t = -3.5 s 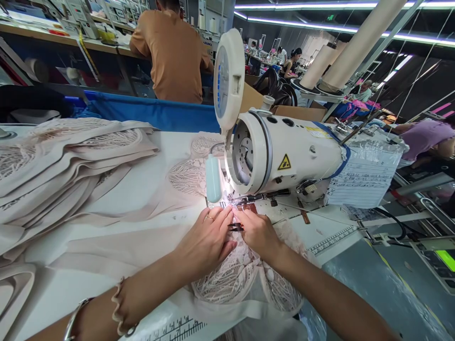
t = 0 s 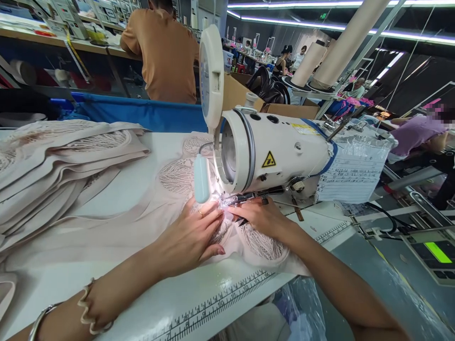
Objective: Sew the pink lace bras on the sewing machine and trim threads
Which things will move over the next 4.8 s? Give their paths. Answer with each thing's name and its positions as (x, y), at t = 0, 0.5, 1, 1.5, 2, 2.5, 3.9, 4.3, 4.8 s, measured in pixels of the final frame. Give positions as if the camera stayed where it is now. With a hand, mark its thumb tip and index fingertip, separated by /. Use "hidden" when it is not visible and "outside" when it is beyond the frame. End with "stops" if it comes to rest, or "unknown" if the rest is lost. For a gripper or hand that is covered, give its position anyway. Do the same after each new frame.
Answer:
pink lace bra: (232, 232) (234, 230) (233, 227) (228, 218) (227, 215) stops
pink lace bra: (178, 171) (178, 171) (178, 171) (178, 171) (132, 166) (42, 154) outside hidden hidden
black and red thread snips: hidden (254, 234) (248, 226) (243, 217) (246, 266) (166, 214) outside outside outside
left hand: (227, 246)/(225, 220) (227, 237)/(226, 219) (224, 233)/(224, 221) (217, 221)/(221, 212) unknown

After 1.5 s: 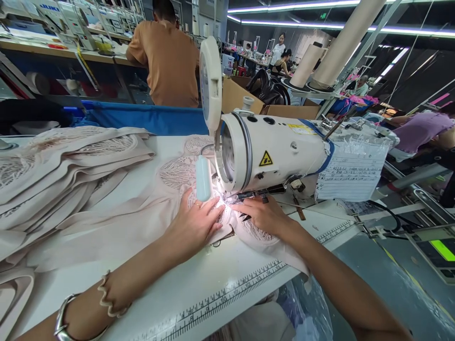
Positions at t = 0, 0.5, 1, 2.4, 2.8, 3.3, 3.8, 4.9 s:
pink lace bra: (181, 170) (139, 165) (66, 158) outside hidden hidden hidden hidden
black and red thread snips: (245, 217) (248, 264) (171, 213) outside outside outside hidden outside
right hand: (248, 209)/(234, 206) (247, 248)/(239, 253) (176, 196)/(166, 216) outside outside outside unknown

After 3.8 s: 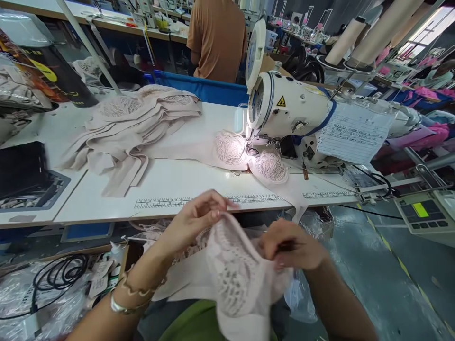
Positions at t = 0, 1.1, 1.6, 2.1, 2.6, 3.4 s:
pink lace bra: (238, 273) (230, 250) (230, 243) (231, 245) (237, 251) (243, 249)
black and red thread snips: (286, 246) (285, 246) (286, 230) (295, 225) (271, 233) (283, 221)
left hand: (226, 211)/(218, 216) (215, 227)/(211, 226) (210, 222)/(207, 224) (211, 226)/(206, 227) (250, 234)/(243, 249) (252, 229)/(241, 244)
right hand: (270, 263)/(269, 272) (268, 260)/(272, 260) (267, 224)/(274, 231) (274, 226)/(280, 234) (251, 239)/(258, 230) (268, 223)/(267, 225)

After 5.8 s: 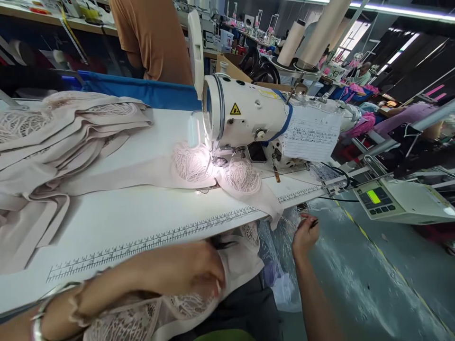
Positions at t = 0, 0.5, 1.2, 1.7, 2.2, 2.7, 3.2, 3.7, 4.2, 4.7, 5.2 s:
pink lace bra: (215, 171) (214, 169) (212, 170) (213, 173) (215, 173) (213, 174) (212, 175) (208, 182) (201, 182) (198, 177) (196, 175)
pink lace bra: (192, 298) (204, 238) (204, 238) (204, 238) (204, 238) hidden hidden hidden hidden hidden hidden
black and red thread snips: (312, 224) (277, 203) (233, 178) (230, 176) (229, 169) (229, 179) (227, 179) (226, 181) stops
left hand: (221, 282)/(225, 285) (208, 181)/(211, 184) (200, 175)/(211, 174) (197, 168)/(209, 172) (215, 185)/(213, 178) (206, 183)/(215, 172) (205, 174)/(215, 168) unknown
right hand: (311, 214)/(299, 215) (233, 164)/(233, 162) (237, 171)/(218, 170) (232, 174)/(224, 171) (223, 173)/(227, 172) (236, 173)/(218, 172) (236, 174)/(217, 169) (233, 175)/(217, 172) (234, 175)/(217, 172) (227, 171)/(218, 176) (227, 173)/(216, 177)

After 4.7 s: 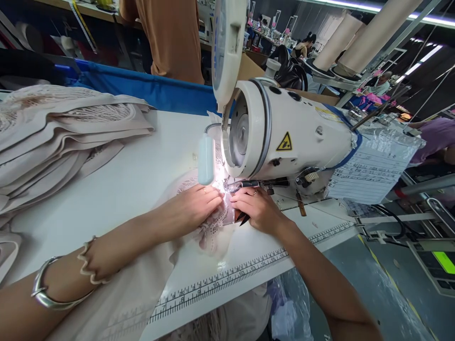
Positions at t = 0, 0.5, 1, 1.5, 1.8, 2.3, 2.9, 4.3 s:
pink lace bra: (206, 210) (204, 206) (204, 202) (200, 195) (197, 191) (195, 184) (187, 168) (188, 152)
pink lace bra: (39, 102) (39, 102) (39, 102) (39, 102) (39, 102) (39, 102) (39, 102) (180, 299)
black and red thread snips: (243, 218) (244, 219) (243, 219) (244, 220) (243, 215) (246, 212) (248, 211) (227, 328)
left hand: (216, 206)/(221, 213) (217, 203)/(222, 205) (212, 203)/(221, 206) (216, 204)/(219, 202) (218, 212)/(231, 212) (212, 203)/(228, 201) (210, 189)/(222, 190) (60, 234)/(72, 190)
right hand: (244, 202)/(232, 207) (243, 203)/(229, 207) (245, 202)/(229, 207) (244, 203)/(231, 209) (239, 201)/(232, 204) (241, 202)/(229, 199) (247, 200)/(234, 204) outside

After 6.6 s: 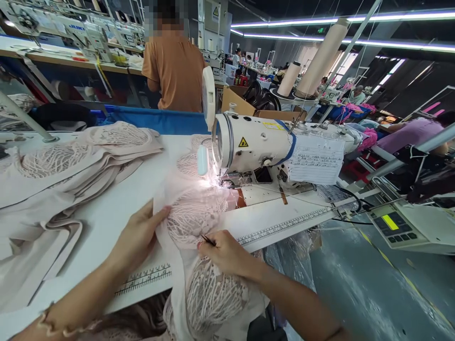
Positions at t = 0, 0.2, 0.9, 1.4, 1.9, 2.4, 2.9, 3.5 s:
pink lace bra: (199, 246) (207, 240) (228, 223) (231, 231) (231, 229) (232, 229) (232, 230) (228, 224)
black and red thread snips: (209, 241) (225, 233) (230, 194) (230, 203) (224, 206) (224, 205) (229, 203) (224, 199)
right hand: (201, 245)/(216, 255) (215, 238)/(220, 247) (230, 195)/(229, 196) (230, 198)/(228, 198) (228, 199)/(222, 192) (230, 199)/(222, 191) (233, 199)/(226, 196) (231, 194)/(224, 198)

